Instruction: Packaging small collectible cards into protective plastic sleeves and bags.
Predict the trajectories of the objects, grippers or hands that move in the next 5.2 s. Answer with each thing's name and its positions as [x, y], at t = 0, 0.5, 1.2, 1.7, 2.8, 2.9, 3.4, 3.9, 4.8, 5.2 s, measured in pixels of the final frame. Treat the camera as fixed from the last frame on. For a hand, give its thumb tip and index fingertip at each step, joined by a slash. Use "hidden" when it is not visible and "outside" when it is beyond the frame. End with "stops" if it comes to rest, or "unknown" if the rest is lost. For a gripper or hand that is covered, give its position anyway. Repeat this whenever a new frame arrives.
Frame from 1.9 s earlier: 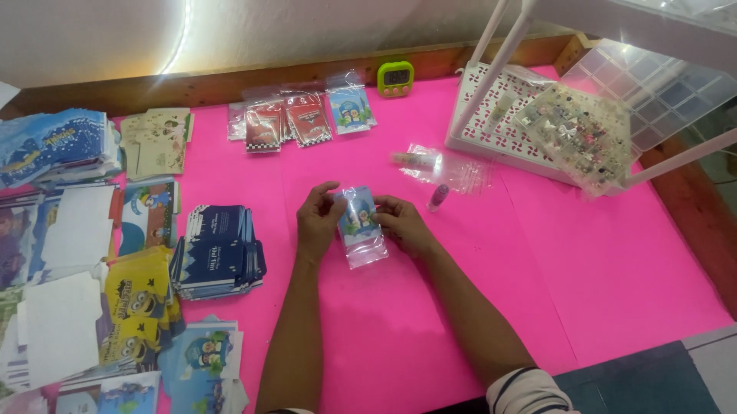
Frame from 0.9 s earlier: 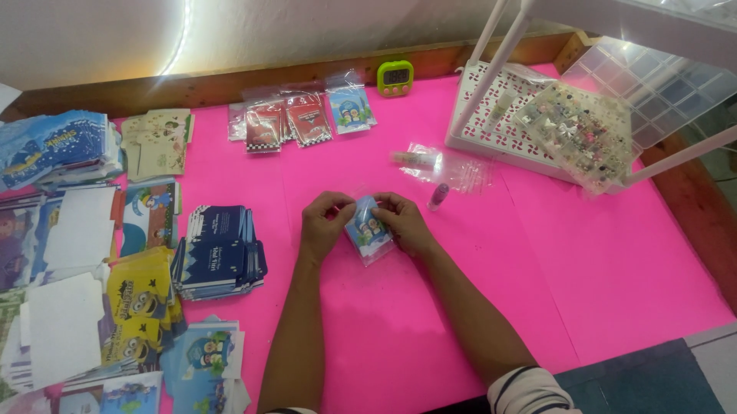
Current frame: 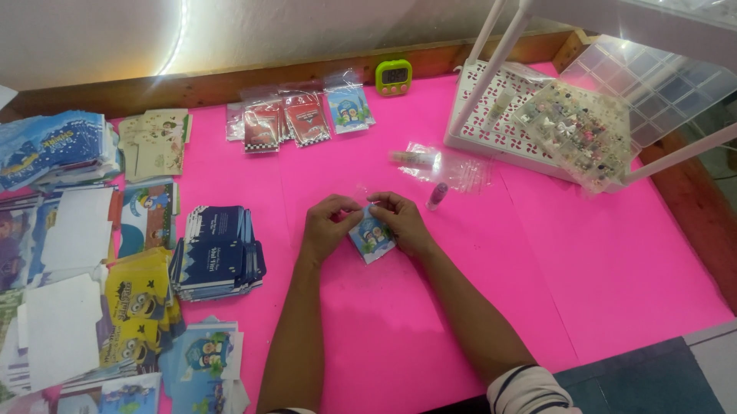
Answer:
blue cartoon envelope in clear plastic sleeve: [370, 233] [365, 225] [367, 206] [345, 190] [348, 106] stops
left hand: [362, 213]/[360, 208] [352, 205]/[351, 199] [351, 208]/[333, 176] [328, 195]/[298, 171] [327, 191]/[298, 168] [327, 191]/[299, 169] [327, 192]/[299, 170] [326, 192]/[299, 170] [330, 199]/[329, 184] [329, 198]/[328, 185]
right hand: [366, 212]/[367, 197] [361, 220]/[361, 202] [372, 206]/[375, 191] [364, 216]/[362, 202] [361, 124]/[360, 115] [355, 124]/[361, 112] [356, 129]/[361, 120] [353, 132]/[356, 131] [327, 220]/[332, 217] [244, 332]/[224, 322]

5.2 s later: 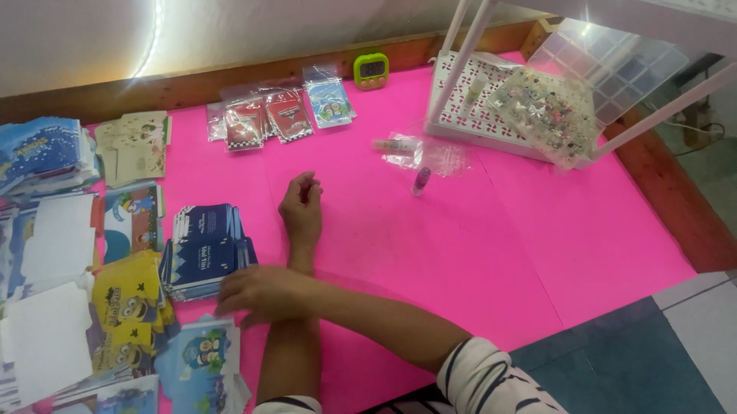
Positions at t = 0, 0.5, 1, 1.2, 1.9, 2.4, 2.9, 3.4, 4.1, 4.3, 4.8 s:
blue cartoon envelope with white inside: [195, 360] [197, 358] [305, 193] [346, 173] [345, 180] [354, 172] [348, 176] stops
purple glue stick: [421, 181] [421, 181] [421, 181] [421, 181] [421, 181] [421, 181] [421, 181] [422, 180] [367, 201] [356, 200] [341, 202]
left hand: [315, 188]/[313, 175] [317, 186]/[316, 174] [311, 183]/[314, 174] [298, 178]/[315, 173] [328, 196]/[317, 166] [361, 214]/[358, 193] [355, 204]/[356, 204] [353, 198]/[354, 194] [321, 201]/[311, 157] stops
right hand: [238, 325]/[217, 316] [232, 336]/[240, 342] [334, 206]/[336, 193] [368, 192]/[372, 182] [361, 200]/[366, 180] [383, 187]/[394, 171] [387, 203]/[390, 195] [409, 190]/[432, 172] [361, 210]/[379, 182] [351, 208]/[365, 182] [336, 211]/[331, 190]

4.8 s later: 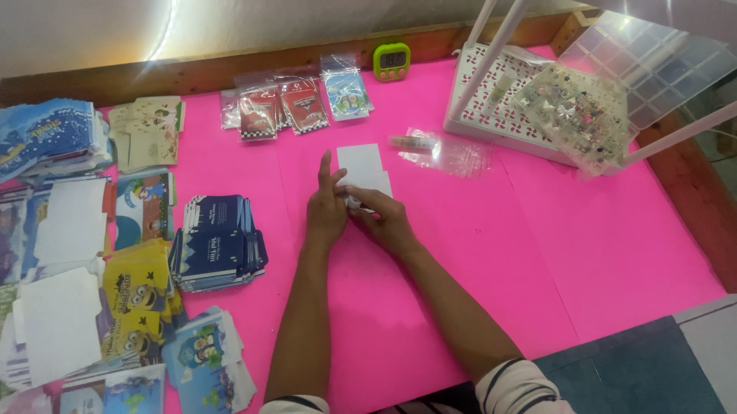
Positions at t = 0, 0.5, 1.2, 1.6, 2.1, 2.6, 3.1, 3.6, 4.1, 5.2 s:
purple glue stick: [355, 201] [359, 200] [385, 199] [407, 167] [388, 161] [391, 169] [393, 181] [430, 181] [444, 166] [420, 177]
left hand: [334, 199]/[326, 153] [334, 199]/[331, 155] [345, 200]/[345, 159] [348, 201]/[346, 160] [349, 201]/[347, 161] [350, 203]/[347, 161] [351, 203]/[347, 161] [374, 217]/[365, 170] [320, 188]/[317, 170] [368, 203]/[363, 200]
right hand: [349, 210]/[345, 189] [362, 208]/[351, 189] [381, 203]/[373, 184] [397, 171]/[418, 154] [385, 169]/[392, 150] [387, 178]/[393, 157] [391, 189]/[398, 167] [424, 181]/[435, 166] [449, 173]/[437, 169] [389, 207]/[390, 208]

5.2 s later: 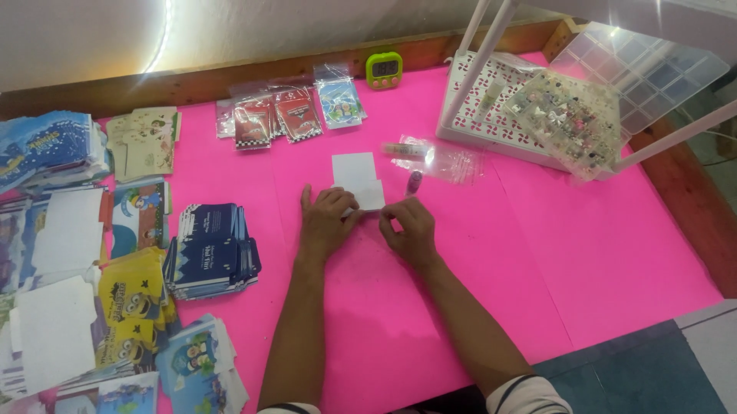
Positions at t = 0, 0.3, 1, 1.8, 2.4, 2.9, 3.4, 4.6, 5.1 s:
blue cartoon envelope with white inside: [357, 184] [356, 184] [354, 183] [355, 197] [353, 200] stops
left hand: [362, 210]/[357, 207] [360, 207]/[355, 201] [350, 204]/[360, 205] [323, 197]/[315, 184] [328, 197]/[314, 188] [321, 196]/[315, 191] [331, 205]/[329, 195] [345, 227]/[340, 210] [340, 230]/[337, 194]
right hand: [382, 213]/[383, 215] [376, 213]/[371, 210] [369, 218]/[364, 210] [356, 231]/[349, 219] [353, 230]/[356, 213] [349, 232]/[357, 213] [348, 228]/[357, 206] [358, 219]/[358, 208] [360, 218]/[360, 208]

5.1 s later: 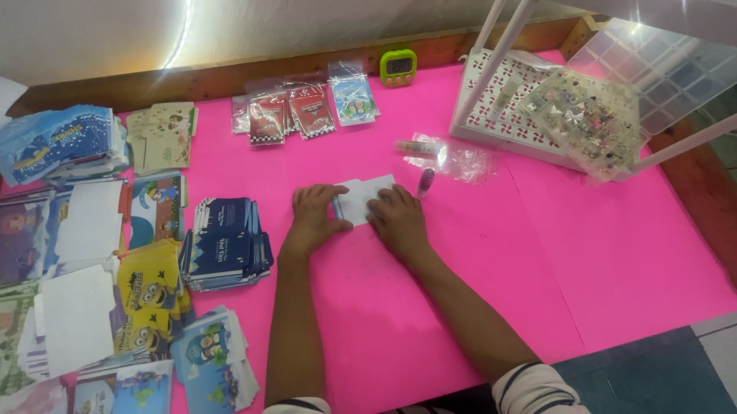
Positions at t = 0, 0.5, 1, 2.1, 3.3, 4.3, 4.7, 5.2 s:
blue cartoon envelope with white inside: [364, 200] [367, 199] [360, 199] [352, 199] [351, 187] [353, 187] [353, 187] [347, 186]
left hand: [350, 227]/[347, 191] [351, 226]/[349, 199] [350, 227]/[342, 217] [350, 221]/[343, 210] [350, 206]/[352, 201] [343, 202]/[346, 196] [341, 193]/[334, 173] [334, 190]/[331, 184]
right hand: [370, 215]/[370, 205] [372, 224]/[374, 208] [370, 223]/[373, 205] [366, 222]/[359, 210] [356, 227]/[352, 207] [362, 205]/[367, 189] [361, 206]/[363, 184] [397, 200]/[414, 191]

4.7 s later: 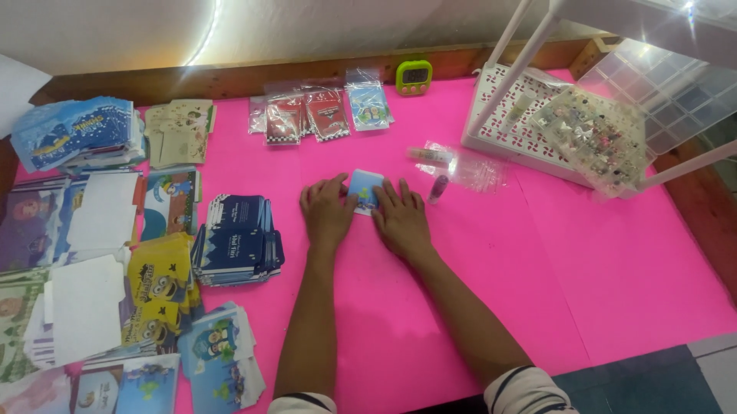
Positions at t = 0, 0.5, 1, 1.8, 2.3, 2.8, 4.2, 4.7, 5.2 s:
blue cartoon envelope with white inside: [365, 192] [359, 190] [358, 191] [359, 193] [357, 191] [353, 206] [336, 173] [346, 185] [338, 204]
purple glue stick: [438, 189] [438, 189] [434, 172] stops
clear plastic sleeve: hidden hidden hidden [480, 180] [472, 170] [378, 203] [376, 239] [376, 243] [390, 246]
left hand: [353, 197]/[347, 177] [346, 193]/[344, 188] [345, 193]/[344, 190] [346, 195]/[345, 190] [343, 195]/[344, 173] [313, 190]/[349, 203] [327, 194]/[301, 161] [335, 194]/[325, 167] [330, 194]/[330, 203]
right hand: [372, 211]/[375, 189] [409, 206]/[427, 198] [425, 181]/[436, 166] [461, 184]/[462, 183] [497, 179]/[499, 173] [381, 208]/[375, 204] [366, 218]/[370, 201] [366, 220]/[368, 204] [379, 219]/[372, 209]

